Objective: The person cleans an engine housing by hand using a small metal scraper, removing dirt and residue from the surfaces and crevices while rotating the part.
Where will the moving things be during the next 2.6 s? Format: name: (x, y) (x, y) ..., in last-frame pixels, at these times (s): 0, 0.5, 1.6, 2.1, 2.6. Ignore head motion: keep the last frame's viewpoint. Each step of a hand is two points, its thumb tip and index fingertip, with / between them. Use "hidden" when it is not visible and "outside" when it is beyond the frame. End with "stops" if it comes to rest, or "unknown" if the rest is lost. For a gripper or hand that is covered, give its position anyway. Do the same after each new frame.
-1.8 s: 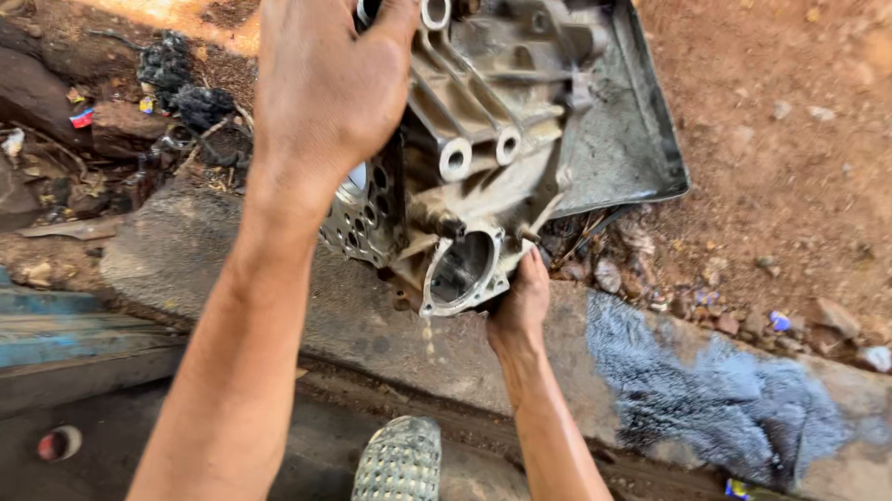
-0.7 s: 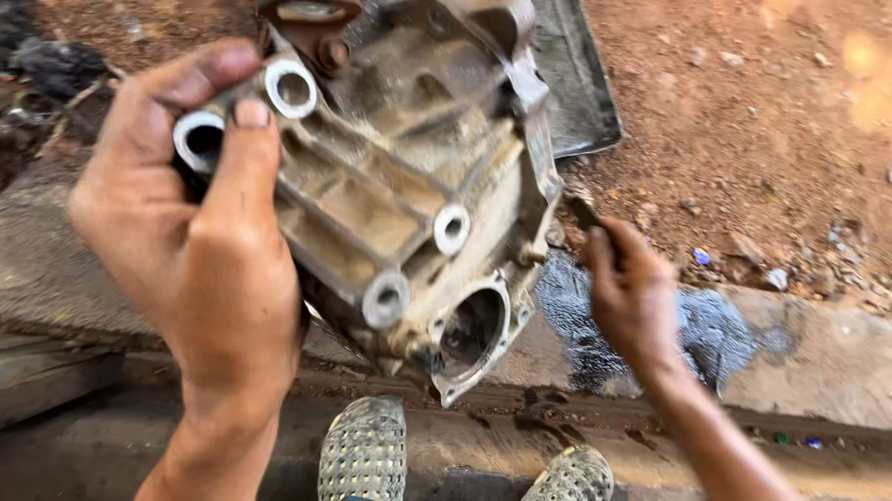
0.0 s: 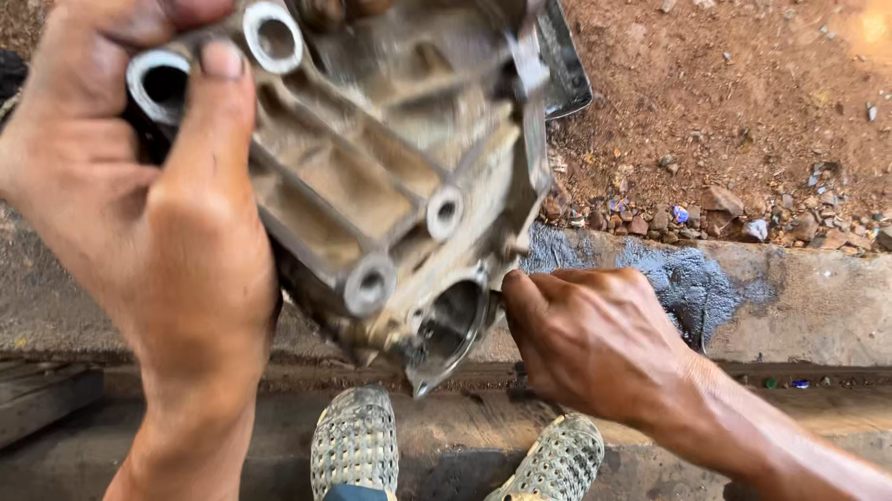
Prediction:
cast metal engine housing: (383, 174) (396, 171) (455, 152) (508, 155) (522, 155)
small dark metal scraper: (496, 296) hidden (539, 300) (515, 273) hidden
left hand: (221, 68)/(243, 51) (236, 73)/(269, 48) (515, 120)/outside (556, 191)/outside (542, 203)/outside
right hand: (539, 292)/(546, 303) (551, 296)/(557, 295) (549, 306)/(542, 286) (532, 282)/(528, 271) (515, 306)/(513, 286)

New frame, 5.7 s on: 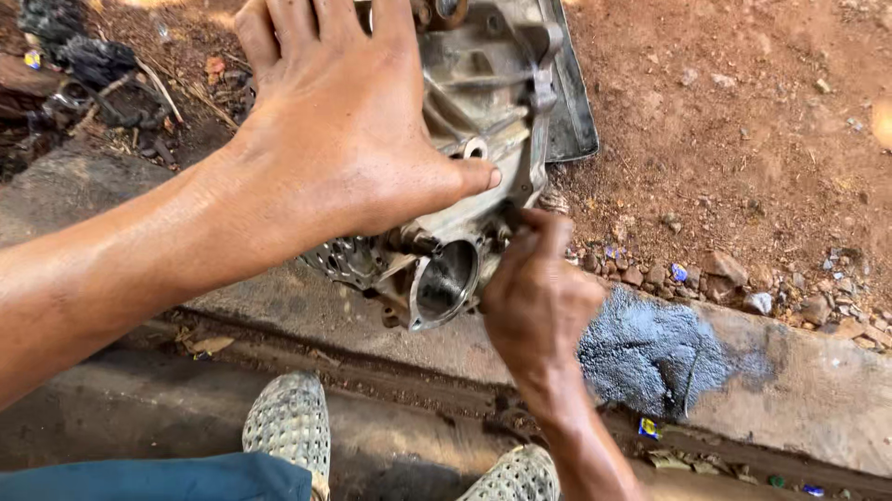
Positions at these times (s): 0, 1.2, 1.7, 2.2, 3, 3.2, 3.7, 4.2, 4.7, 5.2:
cast metal engine housing: (446, 146) (423, 138) (413, 133) (425, 136) (431, 183) (431, 183) (425, 180) (427, 171) (432, 181) (424, 177)
small dark metal scraper: (513, 218) (478, 229) (474, 215) (503, 210) (552, 216) (545, 230) (594, 192) (532, 211) (512, 207) (518, 209)
left hand: (474, 174)/outside (456, 162)/outside (450, 162)/outside (453, 164)/outside (429, 235)/(421, 17) (428, 233)/(422, 15) (420, 231)/(411, 10) (424, 223)/outside (429, 232)/(415, 0) (430, 235)/outside
right hand: (525, 233)/(527, 229) (489, 234)/(498, 235) (494, 223)/(498, 219) (513, 218)/(521, 217) (553, 224)/(564, 206) (540, 228)/(553, 210) (565, 197)/(564, 190) (535, 214)/(535, 181) (546, 223)/(534, 207) (533, 210)/(526, 209)

